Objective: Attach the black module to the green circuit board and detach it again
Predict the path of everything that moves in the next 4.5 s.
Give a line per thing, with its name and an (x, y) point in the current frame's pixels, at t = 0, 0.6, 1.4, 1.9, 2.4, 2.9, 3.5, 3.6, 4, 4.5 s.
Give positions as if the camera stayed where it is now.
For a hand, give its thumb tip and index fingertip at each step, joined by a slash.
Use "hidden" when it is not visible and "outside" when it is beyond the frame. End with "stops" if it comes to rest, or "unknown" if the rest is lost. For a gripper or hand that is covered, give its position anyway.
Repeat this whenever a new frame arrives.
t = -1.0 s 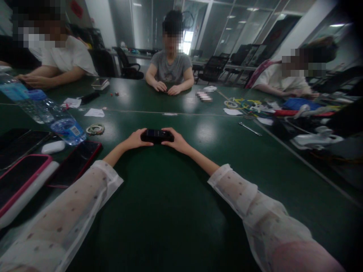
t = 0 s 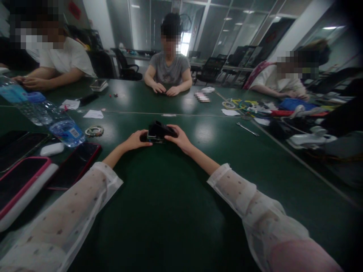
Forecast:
black module: (163, 131) (177, 123) (179, 127) (180, 126) (180, 126) (180, 127) (167, 126) (163, 129) (161, 133) (160, 135)
left hand: (151, 144)/(151, 133) (150, 144)/(151, 134) (147, 136)/(151, 129) stops
right hand: (165, 137)/(167, 126) (177, 128)/(183, 121) (180, 133)/(185, 124) (180, 133)/(185, 124) (180, 131)/(186, 123) (181, 131)/(187, 125) (171, 135)/(174, 120) (168, 136)/(171, 122) (166, 138)/(166, 125) (168, 135)/(167, 126)

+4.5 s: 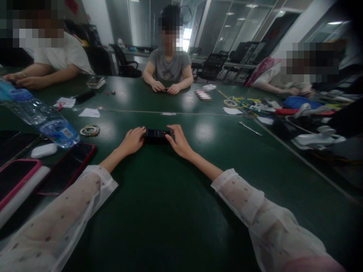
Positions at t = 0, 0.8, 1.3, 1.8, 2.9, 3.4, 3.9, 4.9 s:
black module: (158, 135) (157, 136) (158, 135) (159, 136) (160, 138) (161, 136) (170, 126) (183, 127)
right hand: (167, 136)/(166, 126) (162, 143)/(161, 130) (164, 141)/(162, 130) (164, 142)/(163, 131) (163, 145)/(162, 133) (164, 144)/(164, 132) (173, 132)/(173, 124) (194, 120)/(192, 122)

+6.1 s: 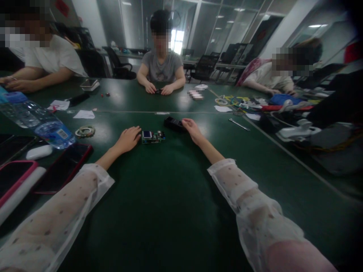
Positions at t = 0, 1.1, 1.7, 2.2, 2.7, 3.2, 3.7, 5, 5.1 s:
black module: (175, 125) (156, 129) (155, 136) stops
right hand: (181, 123)/(183, 120) (162, 136)/(160, 123) (163, 134)/(162, 127) (159, 144)/(157, 130) stops

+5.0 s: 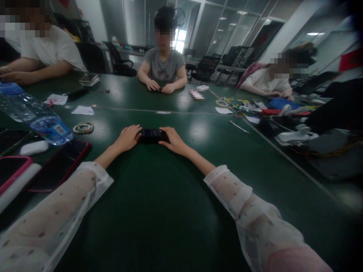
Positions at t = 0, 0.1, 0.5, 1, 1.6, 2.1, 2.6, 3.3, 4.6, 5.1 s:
black module: (154, 135) (155, 136) (157, 135) (160, 128) (173, 126) (172, 125) (173, 126) (157, 129) (152, 135) (153, 135)
left hand: (141, 134)/(142, 128) (141, 134)/(142, 128) (141, 134)/(143, 128) (141, 134)/(143, 128) (139, 129)/(142, 126) (148, 144)/(146, 124) stops
right hand: (160, 143)/(159, 130) (160, 143)/(159, 130) (161, 142)/(161, 130) (163, 135)/(165, 124) (173, 130)/(179, 122) (173, 129)/(178, 122) (174, 130)/(178, 122) (163, 136)/(165, 120) (159, 142)/(159, 129) (160, 142)/(160, 128)

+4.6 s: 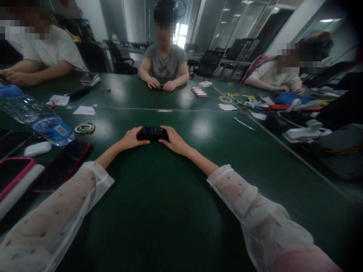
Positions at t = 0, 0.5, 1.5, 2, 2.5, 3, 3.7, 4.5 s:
black module: (153, 134) (154, 134) (150, 126) (143, 122) (145, 125) (145, 125) (147, 126) (140, 120)
left hand: (149, 142)/(147, 131) (148, 142)/(147, 132) (145, 133)/(143, 122) (141, 128)/(135, 120) (144, 130)/(140, 121) (143, 131)/(139, 121) (145, 134)/(141, 125) (140, 125)/(132, 115)
right hand: (160, 141)/(160, 127) (161, 141)/(161, 127) (169, 127)/(167, 122) (168, 129)/(168, 126) (168, 132)/(165, 130) stops

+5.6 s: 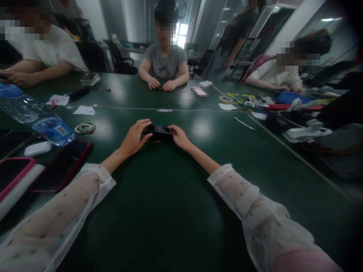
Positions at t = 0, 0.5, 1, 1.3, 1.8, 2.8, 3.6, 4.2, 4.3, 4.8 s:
black module: (158, 133) (157, 135) (157, 135) (157, 135) (156, 135) (156, 135) (158, 133) (160, 130) (161, 129) (171, 119)
left hand: (152, 135)/(152, 122) (154, 136)/(152, 123) (155, 141)/(152, 123) (155, 141)/(153, 126) (155, 141)/(153, 128) (154, 142)/(151, 124) stops
right hand: (171, 132)/(166, 130) (170, 132)/(165, 130) (170, 133)/(165, 130) (171, 128)/(167, 127) (158, 143)/(159, 126) (159, 142)/(159, 128) (161, 141)/(163, 129) (162, 138)/(165, 126) (163, 137)/(165, 125) (169, 128)/(177, 119)

